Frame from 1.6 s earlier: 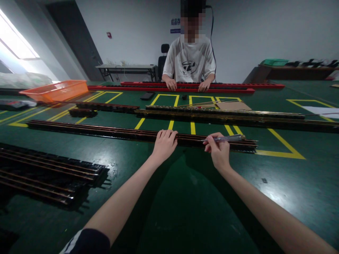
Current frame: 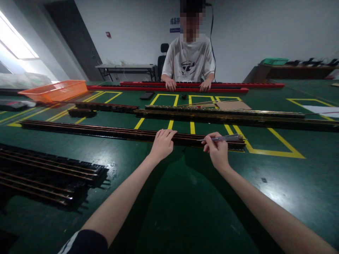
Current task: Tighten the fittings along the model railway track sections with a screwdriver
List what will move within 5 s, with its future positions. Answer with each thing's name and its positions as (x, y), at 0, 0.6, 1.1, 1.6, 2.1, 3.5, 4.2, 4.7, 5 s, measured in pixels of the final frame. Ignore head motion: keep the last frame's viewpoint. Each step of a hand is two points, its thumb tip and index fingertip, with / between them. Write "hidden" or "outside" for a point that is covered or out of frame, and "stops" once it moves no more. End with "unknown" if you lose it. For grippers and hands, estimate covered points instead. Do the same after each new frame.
long black model railway track section: (138, 134) (138, 134) (137, 134) (136, 134) (132, 134) (127, 133) (126, 133) stops
left hand: (169, 139)/(177, 132) (177, 140)/(176, 132) (176, 138)/(175, 133) (174, 138)/(176, 133) (171, 138)/(176, 132) (166, 138)/(174, 132) (166, 138)/(174, 132) (170, 139)/(176, 132) (173, 139)/(175, 133)

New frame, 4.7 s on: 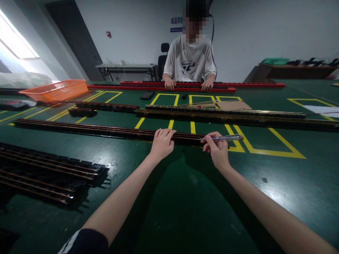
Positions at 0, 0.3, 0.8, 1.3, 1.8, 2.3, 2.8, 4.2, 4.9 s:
long black model railway track section: (125, 133) (125, 133) (124, 133) (120, 132) (119, 132) (119, 132) (118, 132) (113, 132) (113, 132)

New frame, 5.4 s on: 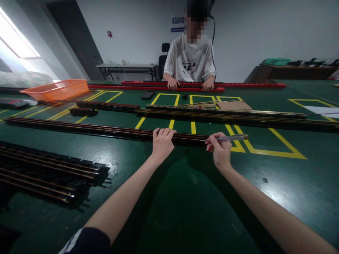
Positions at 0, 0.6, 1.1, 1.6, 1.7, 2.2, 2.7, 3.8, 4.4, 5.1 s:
screwdriver with translucent purple handle: (229, 138) (229, 138) (228, 136) (228, 135) (228, 136) (232, 136) (237, 136) (239, 136) (228, 140) (198, 146)
left hand: (168, 137)/(176, 133) (178, 140)/(177, 132) stops
right hand: (209, 136)/(210, 140) (210, 136)/(209, 139) (208, 135)/(209, 139) (208, 134)/(210, 139) (209, 134)/(210, 139) (214, 134)/(213, 138) (218, 133)/(218, 138) (221, 134)/(223, 135) (215, 132)/(213, 132) (191, 139)/(194, 139)

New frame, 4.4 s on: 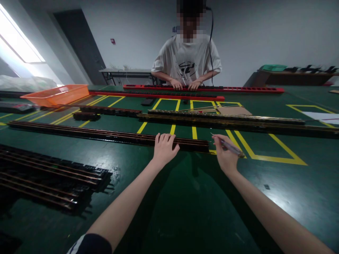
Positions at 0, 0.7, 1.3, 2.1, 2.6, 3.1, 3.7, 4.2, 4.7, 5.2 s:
long black model railway track section: (113, 136) (113, 135) (117, 136) (128, 137) (136, 137) (146, 139) (153, 140) (160, 141) (170, 142) (178, 142)
screwdriver with translucent purple handle: (229, 146) (199, 151) (192, 149) (196, 148) (204, 148) (205, 146) (203, 147) (205, 147) (212, 150) (219, 149)
right hand: (216, 138)/(213, 138) (192, 144)/(196, 145) (191, 146)/(192, 144) (198, 148)/(194, 145) (205, 148)/(202, 143) (208, 148)/(206, 142) (206, 147)/(205, 142) (206, 147)/(205, 143) (214, 150)/(215, 145) (223, 150)/(220, 144)

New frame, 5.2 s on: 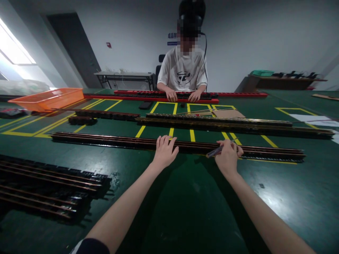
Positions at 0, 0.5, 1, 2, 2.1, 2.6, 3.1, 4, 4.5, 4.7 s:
long black model railway track section: (177, 145) (180, 146) (188, 147) (205, 148) (205, 148) (213, 149) (212, 148) (227, 150) (227, 149) (233, 150)
screwdriver with translucent purple handle: (216, 151) (215, 151) (214, 153) (214, 152) (211, 153) (216, 151) (209, 152) (213, 152) (206, 154) (212, 152)
right hand: (219, 151)/(217, 146) (217, 150)/(218, 145) (214, 153)/(214, 147) (217, 151)/(215, 145) (213, 152)/(212, 147) (218, 151)/(217, 145) (212, 151)/(211, 146) (216, 152)/(214, 146) (211, 151)/(207, 147) (215, 151)/(213, 146)

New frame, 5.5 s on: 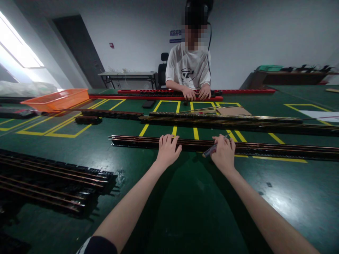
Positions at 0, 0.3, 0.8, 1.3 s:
long black model railway track section: (242, 148) (245, 148) (247, 149) (254, 149)

